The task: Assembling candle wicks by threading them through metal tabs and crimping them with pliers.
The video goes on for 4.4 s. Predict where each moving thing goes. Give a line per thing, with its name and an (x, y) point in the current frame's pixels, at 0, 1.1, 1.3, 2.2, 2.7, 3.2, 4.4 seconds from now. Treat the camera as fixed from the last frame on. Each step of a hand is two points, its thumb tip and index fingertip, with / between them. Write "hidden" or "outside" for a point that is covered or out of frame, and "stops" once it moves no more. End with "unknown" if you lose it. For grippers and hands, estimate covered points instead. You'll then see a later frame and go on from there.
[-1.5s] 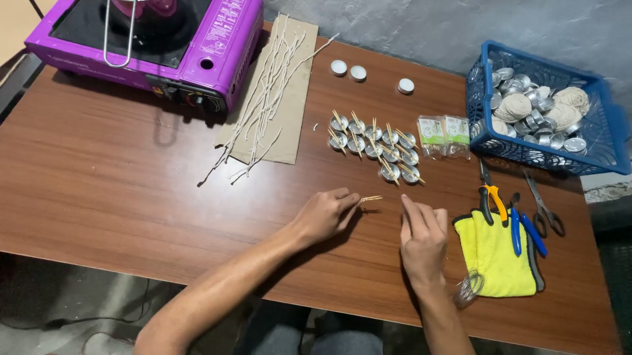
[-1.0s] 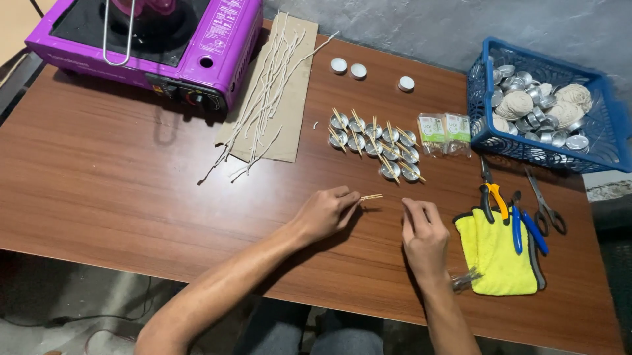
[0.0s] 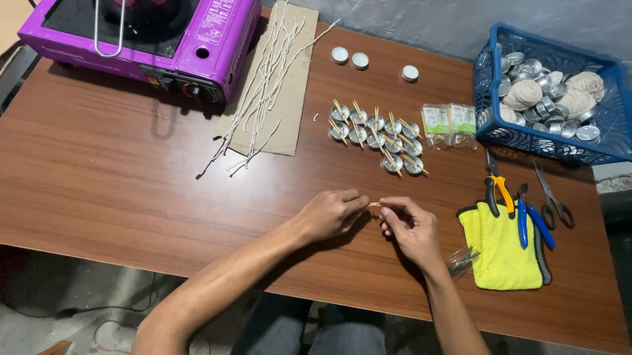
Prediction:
pair of wooden toothpicks with wick: (374, 204) (378, 205) (378, 205) (371, 209) (371, 206) (371, 207) (374, 230)
left hand: (361, 210)/(368, 207) (362, 211)/(368, 210) (364, 211)/(371, 209) (361, 208)/(368, 219) (363, 210)/(373, 210) (366, 209)/(375, 207) (361, 229)/(363, 239)
right hand: (384, 211)/(379, 202) (382, 209)/(378, 203) (381, 210)/(378, 204) (377, 211)/(375, 207) (375, 208)/(370, 205) (376, 206)/(371, 205) (378, 224)/(379, 225)

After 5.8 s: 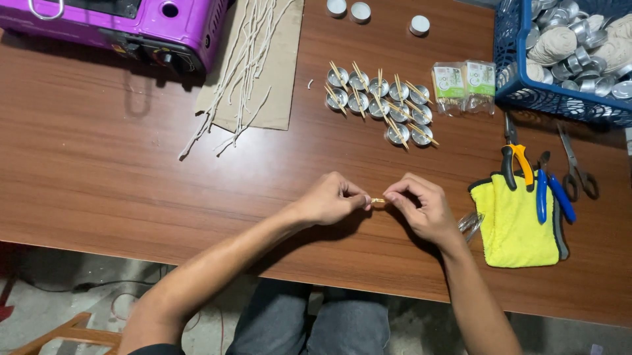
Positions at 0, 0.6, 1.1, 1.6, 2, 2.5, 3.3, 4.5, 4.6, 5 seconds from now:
pair of wooden toothpicks with wick: (376, 201) (376, 187) (377, 202) (377, 187) (380, 176) (380, 180) stops
coil of thin wire: (469, 226) (465, 228) (465, 219) (460, 216) (457, 213) (453, 210) stops
blue-handled wire cutters: (549, 186) (549, 186) (549, 186) (549, 186) (549, 186) (546, 182) (592, 199) (394, 216) stops
left hand: (366, 200)/(372, 206) (365, 189)/(371, 197) (369, 203)/(373, 211) (368, 189)/(374, 196) (375, 184)/(382, 186) (371, 183)/(378, 193) (369, 184)/(376, 194) (369, 183)/(376, 189) stops
right hand: (387, 192)/(383, 195) (385, 196)/(378, 192) (385, 197)/(383, 199) (389, 204)/(378, 197) (408, 194)/(395, 181) (533, 199)/(546, 194) (592, 192)/(582, 193) (389, 220)/(407, 214) stops

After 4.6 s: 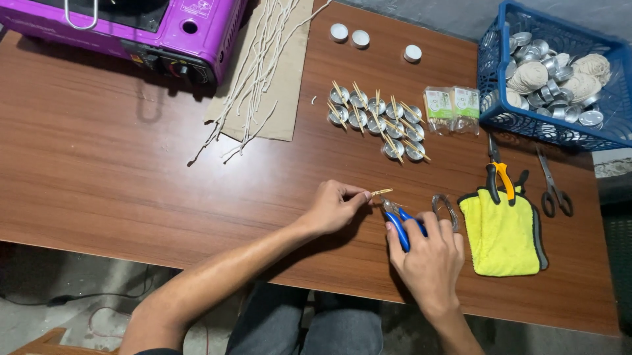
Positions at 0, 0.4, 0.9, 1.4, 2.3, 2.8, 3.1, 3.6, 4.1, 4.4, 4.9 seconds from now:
pair of wooden toothpicks with wick: (378, 192) (378, 193) (377, 186) (379, 191) (379, 190) (378, 191) (379, 190) (380, 191) (378, 195) (373, 206) (358, 189)
coil of thin wire: (445, 212) (445, 212) (445, 212) (445, 212) (445, 212) (529, 205) (532, 201) (537, 195) (541, 190) stops
blue-handled wire cutters: (401, 219) (401, 218) (399, 217) (524, 201) (566, 230) stops
yellow and black needle-nose pliers: (497, 168) (497, 168) (497, 168) (497, 168) (497, 168) (497, 168) (497, 168) (498, 168) (505, 184) (452, 217) (424, 188)
left hand: (370, 194)/(376, 198) (369, 193)/(375, 199) (367, 188)/(373, 199) (369, 192)/(375, 205) (368, 194)/(374, 197) (366, 196)/(371, 195) (367, 195)/(372, 194) (366, 196)/(374, 198) (364, 199)/(372, 202) (361, 207)/(364, 217) (344, 188)/(345, 199)
right hand: (388, 227)/(406, 227) (389, 224)/(406, 226) (388, 227)/(400, 228) (518, 209)/(512, 221) (445, 229)/(479, 206) (513, 216)/(521, 201) (538, 187)/(546, 180) (486, 182)/(508, 183) (504, 192)/(497, 194) (472, 219)/(456, 234) (418, 202)/(428, 198)

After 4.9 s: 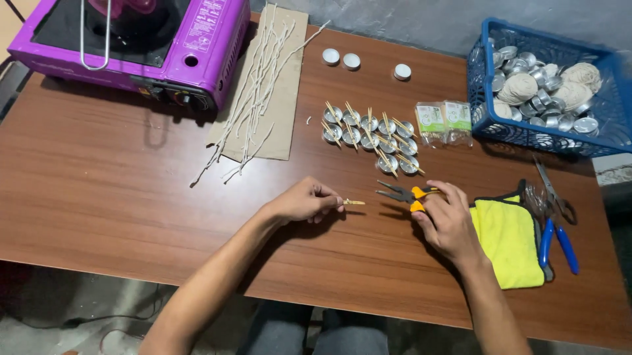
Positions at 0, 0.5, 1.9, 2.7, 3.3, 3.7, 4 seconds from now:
pair of wooden toothpicks with wick: (351, 202) (354, 206) (357, 209) stops
yellow and black needle-nose pliers: (416, 199) (402, 212) (397, 216) (398, 217) (398, 218) (399, 218) (405, 216)
left hand: (337, 202)/(338, 212) (341, 205)/(346, 214) (344, 207)/(349, 215) stops
right hand: (411, 213)/(422, 210) (400, 226)/(414, 226) (397, 228)/(411, 229) (396, 229)/(411, 231) (397, 231)/(412, 233) (395, 233)/(411, 227) (400, 229)/(420, 228)

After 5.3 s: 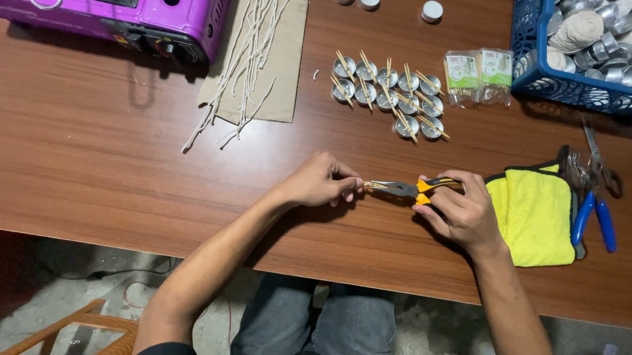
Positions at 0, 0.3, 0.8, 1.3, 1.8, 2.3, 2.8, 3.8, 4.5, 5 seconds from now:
pair of wooden toothpicks with wick: (371, 184) (372, 185) (374, 187) (373, 186) (373, 186) (375, 185) (374, 185) (377, 183) (375, 151) (373, 148)
left hand: (355, 184)/(366, 189) (356, 183)/(365, 192) (357, 188)/(368, 192) (358, 186)/(367, 193) (358, 186)/(366, 194) (359, 182)/(368, 187) (362, 180)/(358, 199) (370, 178)/(364, 198) (363, 156)/(366, 172) (368, 154)/(372, 173)
right hand: (415, 202)/(437, 207) (419, 204)/(441, 207) (407, 209)/(425, 178) (407, 206)/(426, 182) (408, 207)/(426, 183) (408, 207)/(426, 182) (409, 206)/(426, 183) (415, 203)/(437, 199) (437, 188)/(425, 205) (437, 201)/(428, 212)

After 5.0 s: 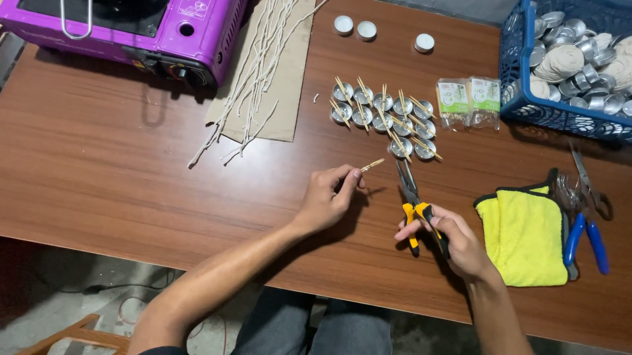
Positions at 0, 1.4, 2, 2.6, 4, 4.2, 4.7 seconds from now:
pair of wooden toothpicks with wick: (369, 166) (375, 176) (378, 177) (379, 178) stops
yellow and black needle-nose pliers: (415, 208) (401, 218) stops
left hand: (364, 172)/(368, 190) (371, 182)/(368, 197) (369, 183)/(369, 201) (370, 183)/(369, 198) (374, 190)/(369, 204) stops
right hand: (431, 218)/(423, 229) (409, 224)/(407, 246) (404, 219)/(397, 237) (411, 219)/(391, 230) (400, 228)/(398, 237) (404, 235)/(395, 233) (396, 249)/(391, 245)

